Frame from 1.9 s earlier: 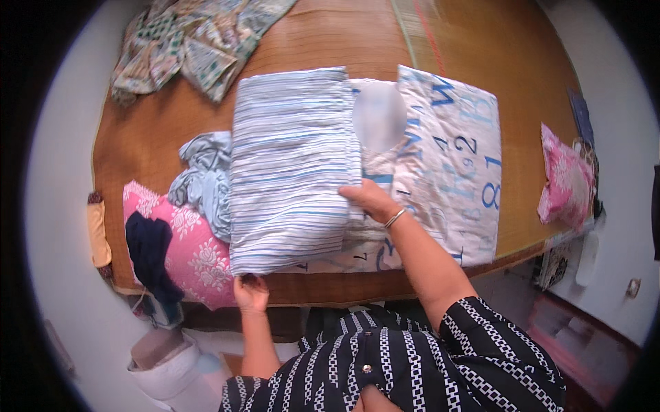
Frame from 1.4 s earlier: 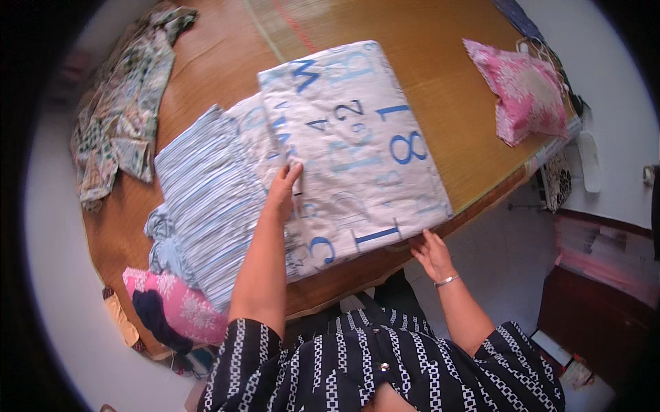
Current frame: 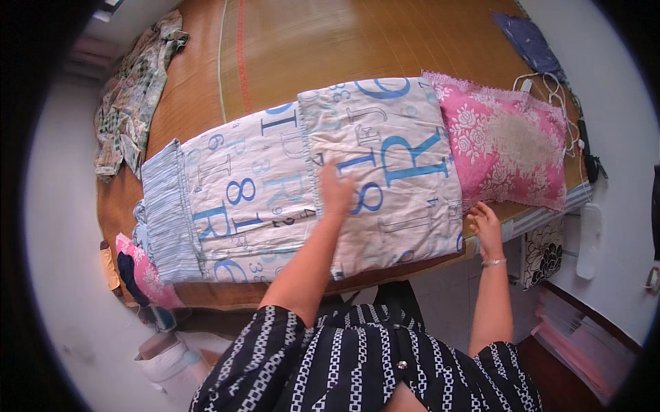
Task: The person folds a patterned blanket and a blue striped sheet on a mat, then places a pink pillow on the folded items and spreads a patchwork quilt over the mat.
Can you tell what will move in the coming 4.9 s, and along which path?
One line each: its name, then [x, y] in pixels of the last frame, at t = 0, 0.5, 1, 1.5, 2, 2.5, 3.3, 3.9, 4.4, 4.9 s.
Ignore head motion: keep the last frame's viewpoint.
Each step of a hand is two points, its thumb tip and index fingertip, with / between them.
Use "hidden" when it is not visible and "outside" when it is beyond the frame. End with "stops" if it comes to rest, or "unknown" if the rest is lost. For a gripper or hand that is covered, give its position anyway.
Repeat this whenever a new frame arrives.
letter-print blanket with blue striped side: [309, 185] [331, 175] [336, 178] [332, 193] [338, 189] [318, 196] [211, 213] [202, 218] [192, 220] [215, 212]
left hand: [353, 176]/[335, 165] [412, 166]/[406, 151] [368, 195]/[356, 177] [348, 207]/[335, 195] [339, 119]/[322, 111] [365, 242]/[358, 219] [217, 263]/[221, 259] [202, 264]/[198, 254] [190, 267]/[188, 261] [171, 248]/[173, 246]
right hand: [474, 218]/[475, 203] [361, 272]/[355, 252] [454, 214]/[456, 202] [481, 265]/[478, 258] [472, 183]/[470, 176] [465, 179]/[458, 167] [234, 238]/[235, 233] [201, 216]/[205, 213] [186, 226]/[191, 216] [217, 256]/[210, 238]

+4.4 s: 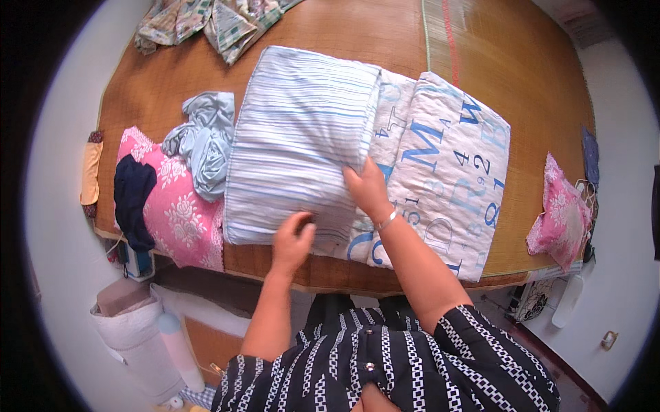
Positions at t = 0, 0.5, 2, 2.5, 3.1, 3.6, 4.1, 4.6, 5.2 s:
letter-print blanket with blue striped side: [366, 165] [373, 167] [449, 188] [475, 204] [478, 209] [497, 207] stops
left hand: [308, 225]/[305, 214] [240, 179]/[235, 177] [417, 277]/[403, 272] [412, 184]/[402, 173] [400, 227]/[387, 216] [543, 215]/[541, 200] [591, 230]/[591, 223] [583, 213]/[580, 210] [581, 199]/[579, 195]
right hand: [347, 168]/[352, 157] [373, 225]/[377, 199] [482, 219]/[479, 212] [460, 271]/[457, 263] [522, 253]/[523, 249] [587, 247]/[586, 242] [609, 249]/[608, 246] [598, 201]/[597, 199] [598, 171]/[594, 168]

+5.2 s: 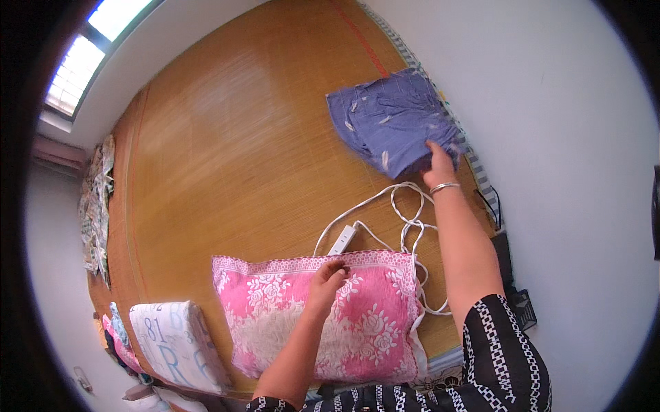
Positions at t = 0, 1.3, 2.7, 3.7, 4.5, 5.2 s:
pink floral pillow with beige center: [318, 319] [318, 319] [320, 323] [198, 382] [246, 343] [311, 263]
blue feather-print shorts: [394, 122] [154, 364] [172, 364] hidden hidden hidden
left hand: [343, 271]/[344, 262] [153, 368]/[155, 361] [255, 329]/[254, 322] [140, 374]/[140, 365] unknown
right hand: [432, 139]/[428, 140] [170, 362]/[171, 351] [406, 325]/[414, 320] [237, 411]/[245, 400] [313, 339]/[305, 339] [412, 234]/[401, 237]

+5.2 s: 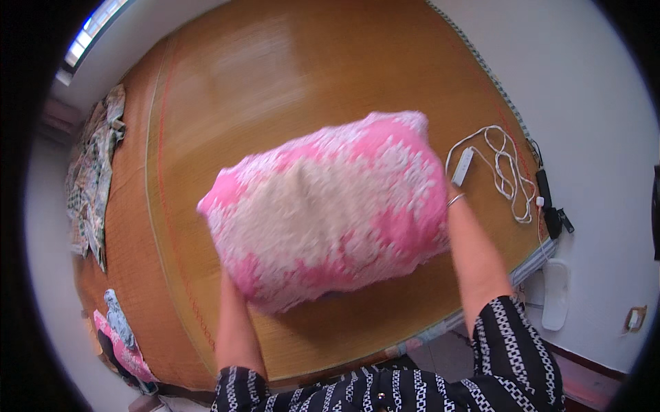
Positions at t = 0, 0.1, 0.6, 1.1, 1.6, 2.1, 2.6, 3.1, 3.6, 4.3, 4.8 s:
pink floral pillow with beige center: [328, 211] [362, 171] [446, 88] stops
patchwork quilt: [95, 175] [95, 175] [95, 175] [95, 175] [95, 175] [95, 175] [95, 175] [95, 175] [95, 175] [95, 175] [107, 189]
light blue garment: [119, 319] [119, 319] [119, 319] [119, 319] [119, 319] [119, 319] [119, 319] [119, 319] [119, 319] [102, 318] [110, 311]
right hand: [429, 169]/[418, 175] [464, 136]/[455, 138] [412, 249]/[413, 238] [253, 325]/[248, 312] [157, 365]/[156, 358] [142, 344]/[143, 331] [130, 338]/[130, 332] [115, 342]/[112, 335] [114, 347]/[107, 333] [108, 313]/[110, 308] [113, 256]/[116, 254]

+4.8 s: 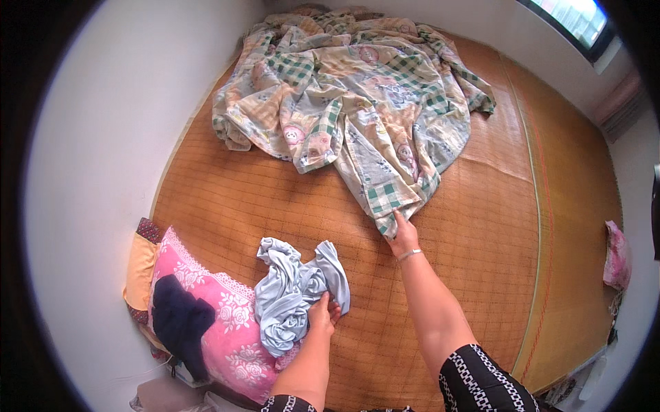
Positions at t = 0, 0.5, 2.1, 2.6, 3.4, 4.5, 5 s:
patchwork quilt: [351, 103] [411, 184] [599, 170] [598, 268] [564, 261] [528, 261] [520, 268]
light blue garment: [296, 291] [299, 319] stops
left hand: [323, 294]/[327, 299] [318, 284]/[326, 285] unknown
right hand: [394, 214]/[390, 212] [604, 323]/[601, 320] unknown

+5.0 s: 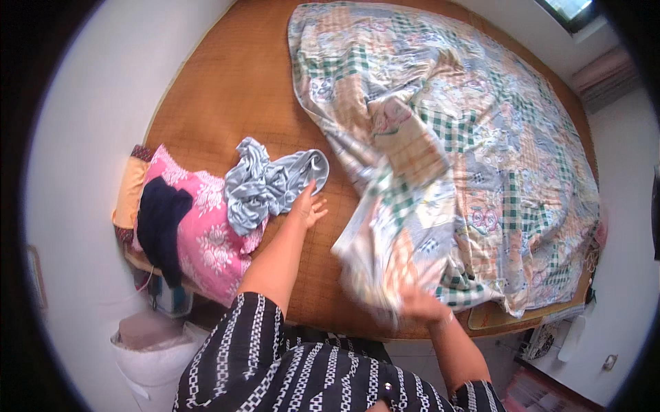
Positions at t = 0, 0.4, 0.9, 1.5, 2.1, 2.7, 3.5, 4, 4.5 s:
patchwork quilt: [449, 154] [434, 148] [389, 170] [420, 152] [420, 152] [420, 152] [535, 264] [549, 248] [568, 257]
left hand: [319, 181]/[321, 188] [313, 109]/[314, 105] [181, 85]/[187, 79] [384, 286]/[388, 277] [563, 359]/[562, 354] [587, 303]/[584, 301] [486, 311]/[478, 313] [446, 288]/[441, 283] [452, 299]/[438, 289]
right hand: [394, 302]/[387, 299] [369, 335]/[353, 340] [173, 285]/[170, 284] [461, 300]/[454, 292] [575, 378]/[577, 374] [606, 322]/[608, 317] [568, 315]/[565, 315] [587, 316]/[584, 313] [583, 318]/[581, 316]

